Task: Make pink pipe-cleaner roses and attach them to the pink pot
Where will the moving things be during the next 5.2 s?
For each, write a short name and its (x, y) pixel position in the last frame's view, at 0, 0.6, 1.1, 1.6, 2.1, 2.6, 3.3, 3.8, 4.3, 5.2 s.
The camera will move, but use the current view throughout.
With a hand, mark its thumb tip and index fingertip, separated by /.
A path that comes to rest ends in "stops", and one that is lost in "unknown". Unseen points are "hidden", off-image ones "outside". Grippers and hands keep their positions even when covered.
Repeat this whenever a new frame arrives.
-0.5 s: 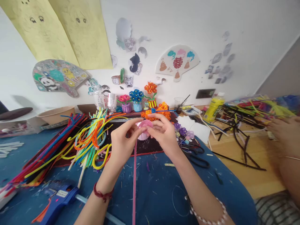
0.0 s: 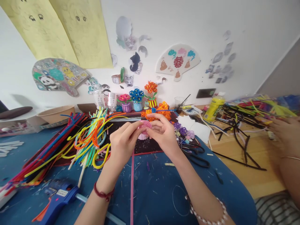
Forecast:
right hand: (145, 129)/(148, 117) (144, 128)/(147, 119) (144, 128)/(146, 123) (145, 126)/(145, 122) (146, 125)/(147, 123) (146, 125)/(147, 123) (146, 125)/(148, 124) (148, 125)/(149, 123) (149, 124)/(153, 121) (149, 123)/(152, 122)

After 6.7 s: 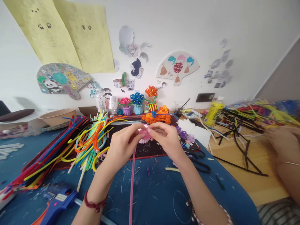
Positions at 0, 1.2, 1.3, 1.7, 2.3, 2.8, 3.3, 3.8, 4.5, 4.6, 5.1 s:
pink pipe-cleaner coil: (146, 131) (149, 115) (149, 119) (151, 123) (155, 119) (160, 120) (148, 128) (143, 128) (141, 124) (142, 124) (144, 124)
left hand: (144, 133)/(146, 130) (141, 119)/(144, 116) (139, 124)/(145, 119) (143, 132)/(151, 127) (147, 121)/(150, 132) (156, 119)/(151, 129) (145, 131)/(142, 135) (144, 131)/(139, 135) (141, 128)/(137, 134) (141, 128)/(138, 134) (143, 129)/(141, 135)
right hand: (147, 129)/(148, 130) (157, 116)/(152, 113) (159, 115)/(147, 124) (153, 123)/(150, 126) (156, 121)/(152, 122) (160, 122)/(156, 125) (148, 129)/(149, 138) (145, 134)/(144, 133) (149, 129)/(153, 132) (147, 130)/(150, 136) (145, 131)/(146, 133)

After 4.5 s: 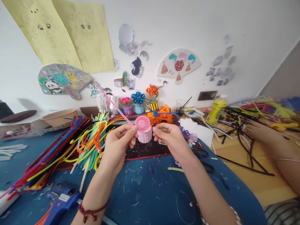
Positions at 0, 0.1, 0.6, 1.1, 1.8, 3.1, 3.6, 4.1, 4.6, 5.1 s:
pink pipe-cleaner coil: (142, 123) (143, 124) (146, 124) (143, 123) (142, 125) (146, 126) (143, 129) stops
left hand: (142, 128)/(139, 134) (142, 128)/(139, 134) (144, 129)/(143, 135) (141, 127)/(140, 128) (139, 127)/(138, 128) (145, 129)/(143, 131) (144, 129)/(142, 135) (146, 132)/(143, 135) (147, 131)/(143, 136) (140, 126)/(142, 145)
right hand: (151, 128)/(154, 131) (149, 129)/(151, 135) (147, 130)/(148, 132) (153, 131)/(146, 131) (153, 126)/(156, 131) (147, 130)/(149, 135) (146, 133)/(147, 136) (150, 127)/(150, 132) (154, 124)/(149, 126) (150, 131)/(149, 129)

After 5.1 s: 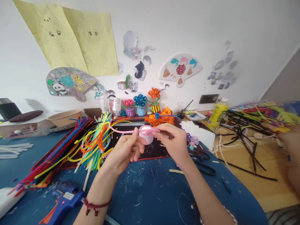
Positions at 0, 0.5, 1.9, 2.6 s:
pink pipe-cleaner coil: (147, 131) (152, 131) (155, 125) (152, 130)
left hand: (143, 128)/(145, 146) (148, 131)/(146, 133) (154, 125)/(152, 129) (149, 130)/(148, 137)

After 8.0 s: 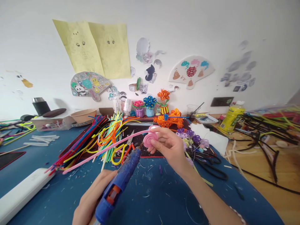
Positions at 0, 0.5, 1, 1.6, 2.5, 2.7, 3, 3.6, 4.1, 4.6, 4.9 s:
pink pipe-cleaner coil: (150, 141) (156, 134) (152, 136) (158, 130) (157, 131) (157, 131) (158, 131) (158, 130) (158, 130) (159, 132) (158, 121)
right hand: (151, 142)/(151, 132) (157, 135)/(158, 126) (153, 137)/(152, 129) (159, 131)/(158, 125) (157, 130)/(159, 129) (156, 131)/(160, 129) (158, 130)/(160, 129) (158, 129)/(161, 131) (158, 130)/(162, 134) (160, 128)/(159, 129) (160, 124)/(159, 123)

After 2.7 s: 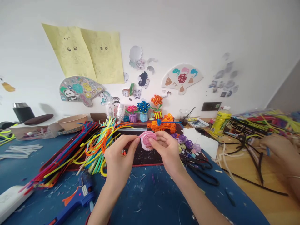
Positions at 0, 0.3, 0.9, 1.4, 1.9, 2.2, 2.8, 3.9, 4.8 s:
pink pipe-cleaner coil: (149, 139) (150, 139) (150, 138) (150, 138) (151, 140) (151, 128) (150, 130) (147, 129) (143, 128)
left hand: (138, 140)/(141, 142) (140, 141)/(143, 142) (145, 142)/(145, 141) (145, 141)/(144, 141) (147, 140)/(147, 141) (148, 127)/(148, 131) (147, 131)/(145, 131) (145, 129)/(144, 129) (141, 129)/(141, 130)
right hand: (148, 140)/(152, 137) (149, 138)/(152, 137) (149, 137)/(153, 139) (149, 138)/(153, 142) (151, 136)/(151, 137) (152, 131)/(151, 130) (149, 132)/(151, 131) (148, 131)/(149, 131) (150, 130)/(152, 120)

